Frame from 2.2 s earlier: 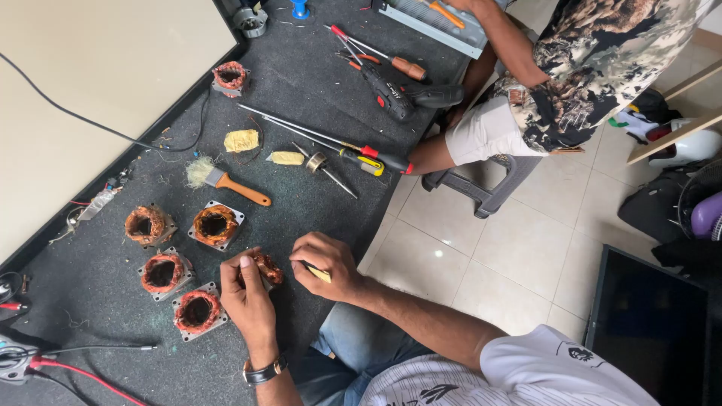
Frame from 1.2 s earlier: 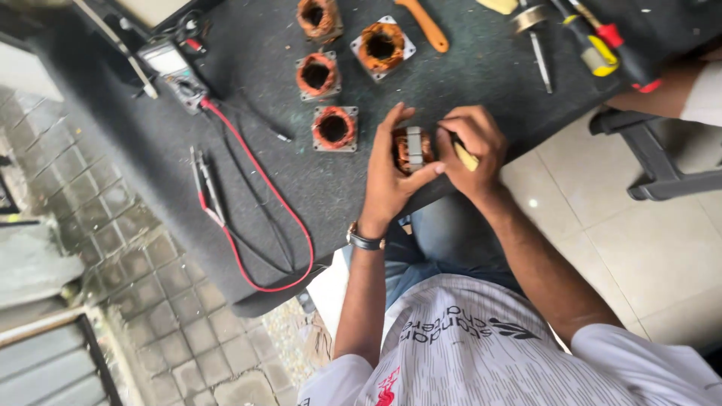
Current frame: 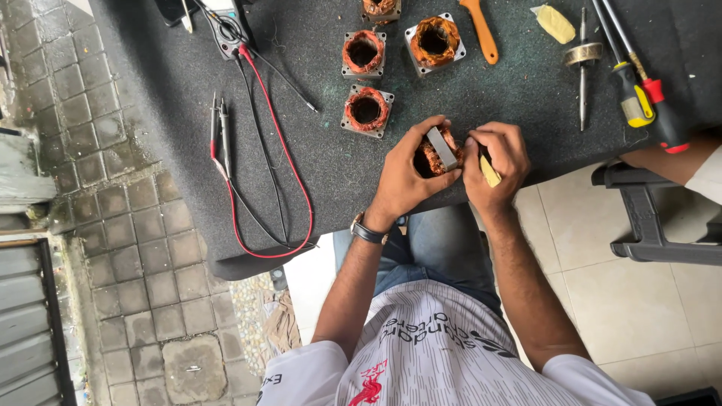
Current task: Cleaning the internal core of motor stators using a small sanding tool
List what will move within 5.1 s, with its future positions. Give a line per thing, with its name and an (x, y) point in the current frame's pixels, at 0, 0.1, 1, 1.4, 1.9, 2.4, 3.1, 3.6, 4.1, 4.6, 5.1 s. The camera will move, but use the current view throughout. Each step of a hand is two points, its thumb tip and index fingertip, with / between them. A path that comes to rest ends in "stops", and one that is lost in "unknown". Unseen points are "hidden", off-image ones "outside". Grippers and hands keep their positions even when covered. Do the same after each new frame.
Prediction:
copper-wound stator with thin grey core: (438, 150) (436, 149) (442, 143) (425, 145) (429, 144) (431, 145) (429, 128) (437, 136) (426, 126) stops
small scraping blade with yellow taped handle: (487, 167) (487, 168) (489, 168) (494, 171) (513, 175) (537, 194) (508, 165) (525, 157) (495, 144) (464, 159) (471, 124)
left hand: (460, 176)/(443, 115) (451, 168)/(443, 115) (458, 171)/(458, 125) (441, 166)/(429, 113) (450, 167)/(427, 109) (453, 168)/(430, 114) (440, 154)/(439, 109) (455, 157)/(424, 105) (446, 149)/(415, 97) (445, 148)/(419, 99) (439, 147)/(406, 85)
right hand: (472, 135)/(471, 137) (472, 136)/(470, 138) (470, 135)/(468, 133) (458, 154)/(469, 124) (477, 145)/(482, 133) (500, 163)/(499, 154) (485, 144)/(487, 127) (525, 128)/(517, 115) (488, 151)/(485, 129) (437, 175)/(445, 150) (466, 134)/(464, 109)

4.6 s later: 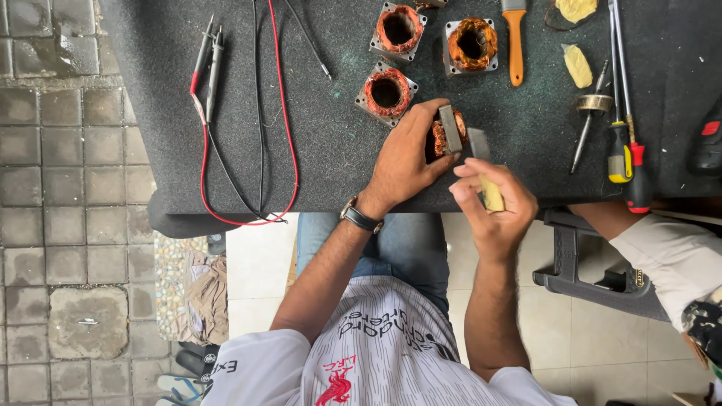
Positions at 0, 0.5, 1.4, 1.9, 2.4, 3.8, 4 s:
small scraping blade with yellow taped handle: (486, 175) (498, 142) (471, 157) (479, 135) (486, 146) (476, 157) (479, 151)
left hand: (458, 156)/(450, 100) (456, 155)/(447, 81) (450, 148)/(461, 81) (448, 149)/(457, 82) stops
right hand: (455, 184)/(468, 161) (492, 150)/(494, 124) (466, 149)/(461, 127) (476, 162)/(480, 127) (473, 141)/(472, 131) (460, 149)/(458, 134) (462, 140)/(459, 121)

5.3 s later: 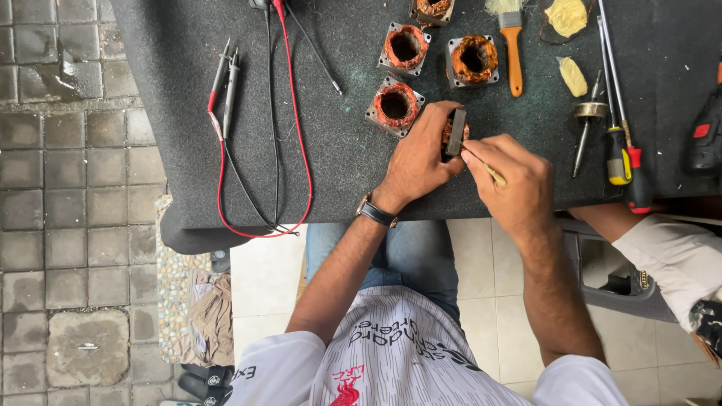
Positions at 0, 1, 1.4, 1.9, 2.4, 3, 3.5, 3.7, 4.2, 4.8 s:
small scraping blade with yellow taped handle: (483, 165) (486, 177) (484, 175) (483, 177) (478, 189) (479, 187) (482, 180) (480, 186) stops
left hand: (456, 158)/(463, 101) (464, 156)/(466, 106) (464, 157)/(467, 107) (464, 154)/(467, 108) (473, 154)/(465, 106) stops

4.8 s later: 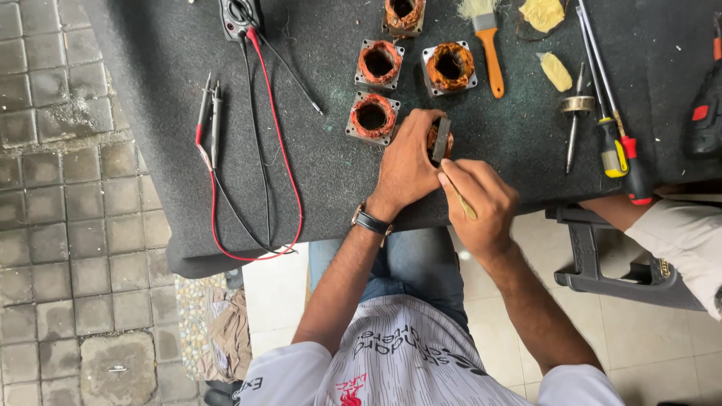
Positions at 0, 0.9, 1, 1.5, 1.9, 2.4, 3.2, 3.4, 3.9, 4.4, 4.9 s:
small scraping blade with yellow taped handle: (459, 196) (462, 191) (462, 179) (463, 187) (462, 180) (460, 182) (457, 190) (455, 190) (456, 181) (455, 179) (454, 185)
left hand: (451, 157)/(445, 115) (450, 157)/(444, 116) (451, 159)/(445, 116) (450, 158)/(444, 116) (451, 159)/(445, 116) (455, 162)/(442, 114) (448, 150)/(439, 120) (448, 142)/(441, 118) (447, 153)/(438, 119) stops
right hand: (443, 171)/(441, 163) (443, 166)/(444, 159) (445, 156)/(445, 148) (442, 163)/(442, 155) (447, 158)/(445, 147) (440, 158)/(440, 152) (437, 163)/(438, 158) (438, 166)/(437, 161) (439, 160)/(440, 154) (438, 157)/(439, 152) (437, 162)/(438, 157)

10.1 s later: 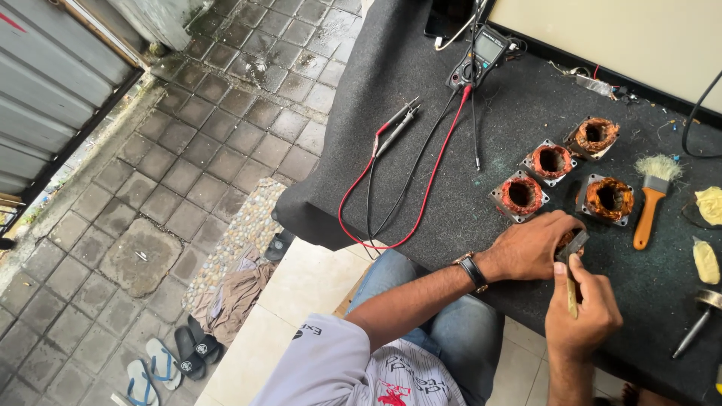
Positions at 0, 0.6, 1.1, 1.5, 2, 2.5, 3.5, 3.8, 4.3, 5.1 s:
small scraping blade with yellow taped handle: (571, 290) (573, 286) (572, 288) (579, 286) (575, 283) (576, 289) (572, 292) (577, 290) (579, 287) (589, 285)
left hand: (575, 261)/(581, 232) (572, 261)/(580, 233) (572, 260)/(580, 234) (571, 268)/(580, 235) (568, 265)/(581, 233) (570, 275)/(583, 230) stops
right hand: (562, 262)/(573, 257) (568, 258)/(575, 257) (566, 260)/(571, 261) (573, 259)/(577, 260) (571, 257)/(577, 256) (572, 258)/(575, 261) (567, 265)/(570, 266) (572, 263)/(575, 262) (573, 260)/(577, 258) (578, 260)/(584, 254)

